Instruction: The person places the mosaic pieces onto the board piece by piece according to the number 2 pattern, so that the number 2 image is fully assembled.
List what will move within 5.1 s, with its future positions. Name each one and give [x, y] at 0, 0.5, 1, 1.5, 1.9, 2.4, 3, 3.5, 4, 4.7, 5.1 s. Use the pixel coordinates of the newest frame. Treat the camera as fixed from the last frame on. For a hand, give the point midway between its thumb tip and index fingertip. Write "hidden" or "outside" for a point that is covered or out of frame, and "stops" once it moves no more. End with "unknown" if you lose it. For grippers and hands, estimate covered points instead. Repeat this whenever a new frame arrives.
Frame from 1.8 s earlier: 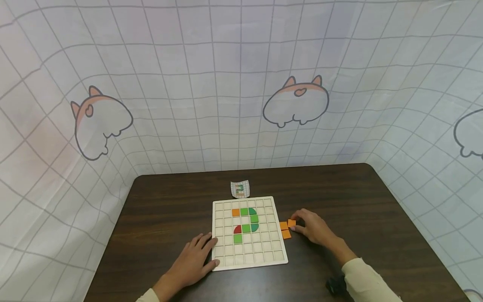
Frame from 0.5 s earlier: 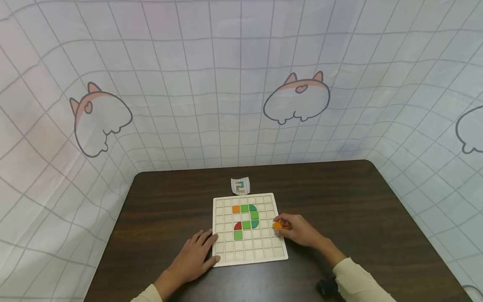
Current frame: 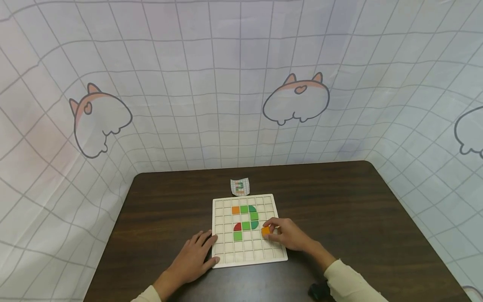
orange square mosaic tile: [266, 231] [251, 240] [244, 243] [240, 244] stops
right hand: [262, 229] [249, 238] [242, 241] [239, 243] [237, 241] [237, 242] [237, 242] [244, 239] [271, 229] [283, 230] [283, 231]

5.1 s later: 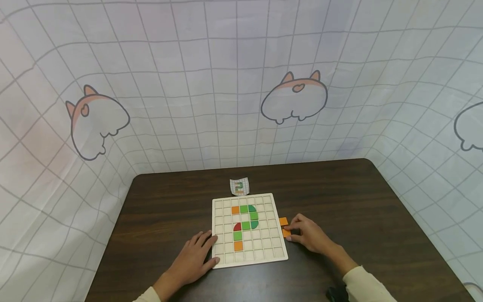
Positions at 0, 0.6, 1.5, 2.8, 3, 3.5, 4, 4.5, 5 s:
orange square mosaic tile: [286, 233] [287, 232] [289, 234] [261, 240] [256, 241] [248, 244] stops
right hand: [283, 231] [283, 230] [282, 231] [258, 238] [253, 240] [246, 243] [245, 243] [246, 242] [252, 237]

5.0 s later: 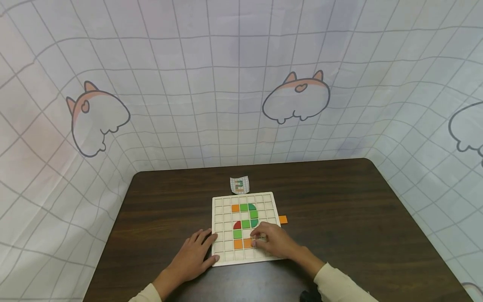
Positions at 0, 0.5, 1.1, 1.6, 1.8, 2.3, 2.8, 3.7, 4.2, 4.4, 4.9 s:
orange square mosaic tile: [283, 219] [283, 219] [283, 220] [283, 221] [284, 221] [284, 222] [285, 219] [268, 226] [260, 239] [258, 240] [257, 242]
right hand: [251, 236] [277, 218] [279, 217] [279, 219] [279, 220] [279, 220] [280, 218] [265, 226] [257, 237] [255, 240] [255, 240]

